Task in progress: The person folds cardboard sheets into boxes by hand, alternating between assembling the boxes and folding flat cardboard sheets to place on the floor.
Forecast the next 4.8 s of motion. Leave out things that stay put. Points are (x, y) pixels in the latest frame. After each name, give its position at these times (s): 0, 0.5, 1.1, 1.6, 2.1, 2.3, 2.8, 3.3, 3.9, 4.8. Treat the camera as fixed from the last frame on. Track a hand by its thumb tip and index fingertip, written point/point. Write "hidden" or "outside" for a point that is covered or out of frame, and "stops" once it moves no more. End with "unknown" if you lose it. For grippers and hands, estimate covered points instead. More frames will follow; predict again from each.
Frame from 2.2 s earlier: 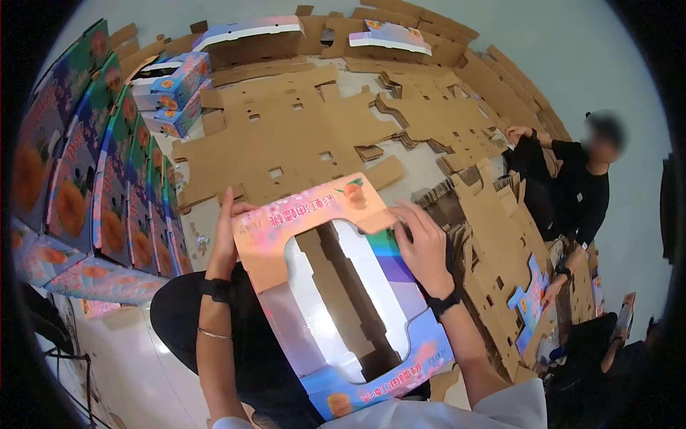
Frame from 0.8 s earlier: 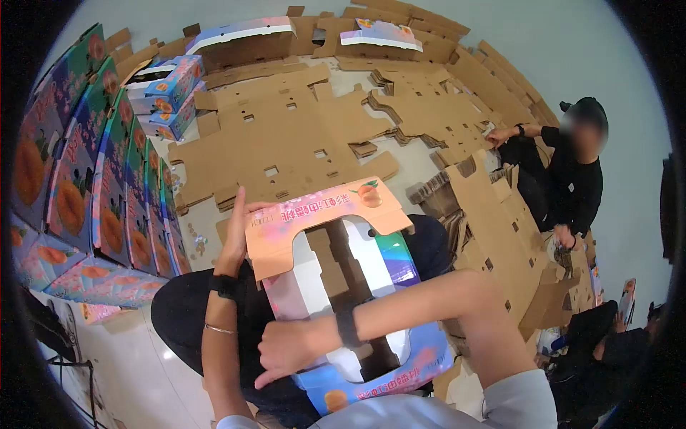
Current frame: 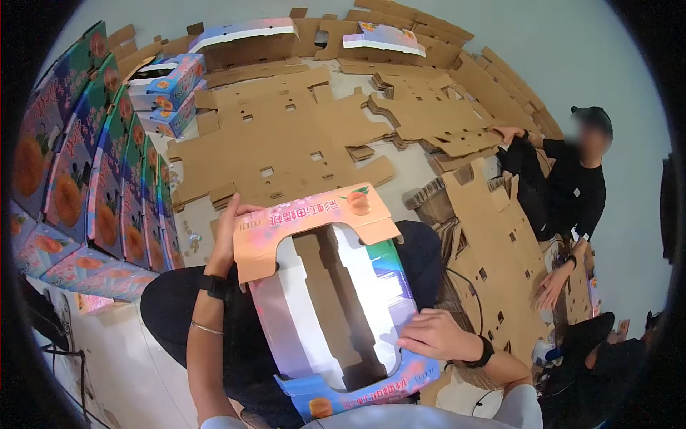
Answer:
colorful peach-print cardboard box: (334, 298) (329, 293) (339, 298) (335, 293) (354, 279) (371, 272) (428, 265) (344, 94) (278, 138) (284, 145)
left hand: (235, 193)/(262, 212) (243, 196)/(263, 217) (230, 206)/(245, 226) (237, 202)/(251, 222) (297, 245)/(271, 200) (287, 255)/(269, 198) (256, 243)/(256, 242) (199, 217)/(207, 218) (230, 249)/(223, 239) (235, 232)/(227, 211)
right hand: (400, 344)/(405, 339) (419, 343)/(420, 340) (439, 344)/(443, 344) (390, 291)/(373, 286) (463, 274)/(462, 261) (484, 265)/(481, 255) (535, 285)/(532, 278) (451, 2)/outside (306, 190)/(300, 189) (370, 176)/(382, 177)

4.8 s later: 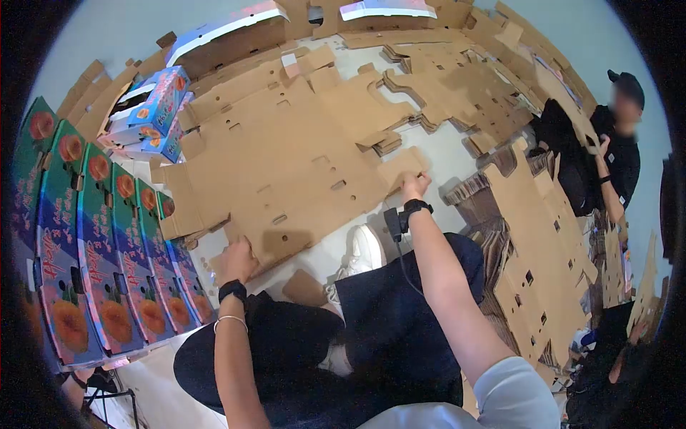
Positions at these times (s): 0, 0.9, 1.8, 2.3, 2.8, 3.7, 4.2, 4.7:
colorful peach-print cardboard box: (27, 220) (27, 220) (27, 220) hidden (341, 272) (357, 351) (358, 354) (364, 358)
left hand: (256, 266)/(243, 244) (271, 270)/(254, 240) unknown
right hand: (400, 169)/(413, 167) (411, 172)/(416, 172) (349, 394)/(331, 378) (367, 414)/(350, 400) (439, 349)/(431, 298) (416, 311)/(410, 292) (425, 283)/(421, 274) (285, 376)/(259, 369)

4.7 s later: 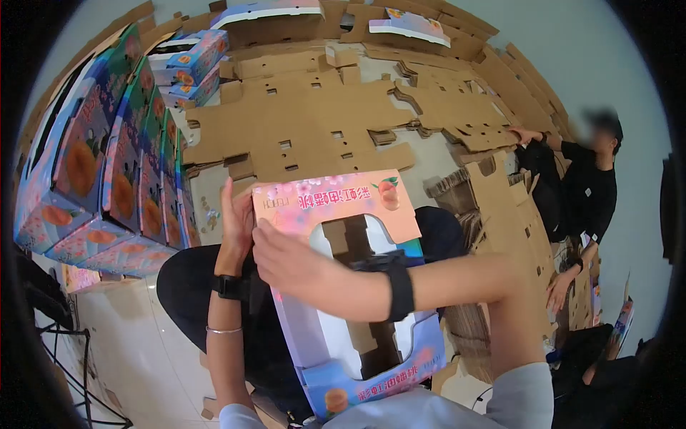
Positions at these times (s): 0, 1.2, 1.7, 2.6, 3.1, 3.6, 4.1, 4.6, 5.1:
colorful peach-print cardboard box: (348, 290) (352, 288) (356, 292) (354, 282) (383, 242) (309, 81) (325, 73) (299, 117) (313, 84)
left hand: (227, 177)/(276, 185) (251, 179)/(277, 195) (254, 184)/(276, 197) (254, 235)/(235, 222) (198, 259)/(195, 258) (198, 254)/(193, 256) (200, 250)/(198, 252) (204, 247)/(201, 250) (226, 246)/(220, 247)
right hand: (283, 270)/(261, 257) (278, 361)/(290, 348) (436, 319)/(437, 320) (419, 251)/(436, 249) (512, 197)/(505, 196) outside (343, 115)/(348, 117) (340, 152)/(339, 152) (336, 106)/(339, 103)

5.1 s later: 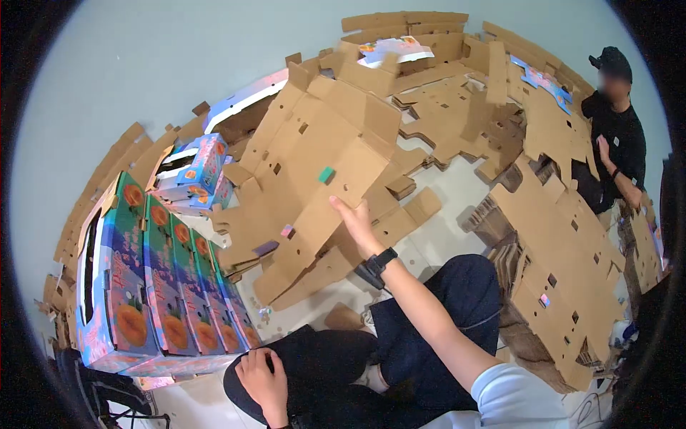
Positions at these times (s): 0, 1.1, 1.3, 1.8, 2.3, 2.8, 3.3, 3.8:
colorful peach-print cardboard box: (311, 172) (389, 140) (385, 125) (305, 91) (329, 194) (330, 194) (349, 205) (332, 189)
left hand: (272, 355)/(267, 357) (278, 355)/(273, 356) (280, 354)/(275, 353) (281, 352)/(276, 352) (284, 351)/(277, 346) (280, 281)/(288, 283) (278, 266)/(298, 264) (267, 245)/(269, 240)
right hand: (334, 197)/(337, 190) (448, 147)/(448, 151) (449, 115)/(450, 118) (346, 3)/outside (403, 213)/(407, 209) (380, 217)/(381, 211) (411, 248)/(413, 235) (401, 222)/(401, 213)

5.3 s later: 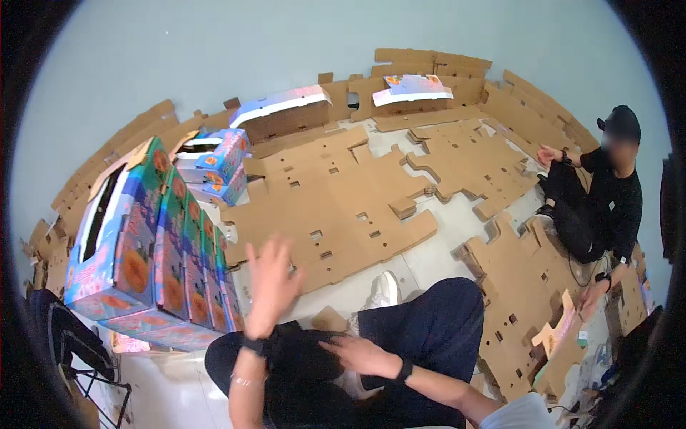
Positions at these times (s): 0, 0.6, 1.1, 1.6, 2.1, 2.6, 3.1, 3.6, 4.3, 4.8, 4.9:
colorful peach-print cardboard box: (116, 231) (124, 221) (384, 263) (364, 360) (364, 355) (371, 359) (371, 361) (377, 360) (381, 362) (385, 363) (387, 365)
left hand: (288, 271)/(284, 249) (110, 249)/(113, 273) (361, 359)/(352, 362) (263, 276)/(290, 276) (264, 278)/(292, 282) (267, 280)/(299, 282) (273, 282)/(304, 285) (275, 278)/(306, 281) (283, 281)/(310, 275) (295, 285)/(327, 281) (293, 288)/(326, 283)
right hand: (341, 359)/(323, 343) (359, 418)/(342, 400) (465, 304)/(445, 292) (428, 344)/(420, 318) (422, 305)/(421, 300) (426, 299)/(426, 290) (340, 363)/(307, 353) (309, 353)/(303, 343) (310, 350)/(314, 345) (321, 351)/(316, 344) (322, 350)/(315, 342)

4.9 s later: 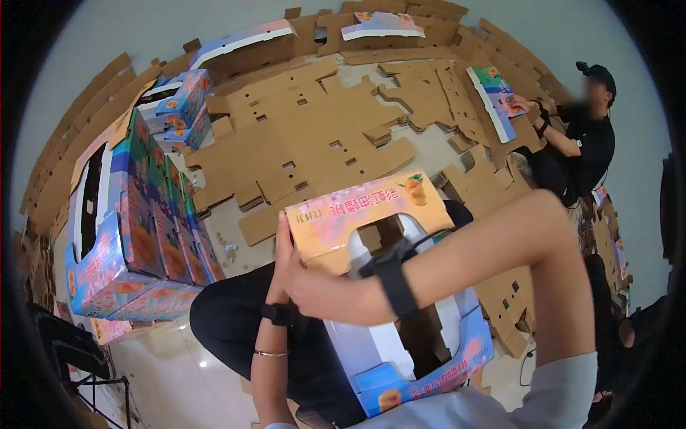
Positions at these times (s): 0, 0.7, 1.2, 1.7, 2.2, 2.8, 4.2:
left hand: (280, 216)/(314, 208) (273, 216)/(311, 208) (284, 214)/(316, 207) (299, 211)/(338, 207) (291, 215)/(326, 210) (286, 233)/(282, 223) (294, 372)/(317, 385)
right hand: (322, 284)/(312, 276) (322, 284)/(313, 272) (315, 287)/(310, 282) (316, 280)/(309, 276) (320, 289)/(317, 286) (409, 291)/(393, 285) (478, 314)/(479, 325)

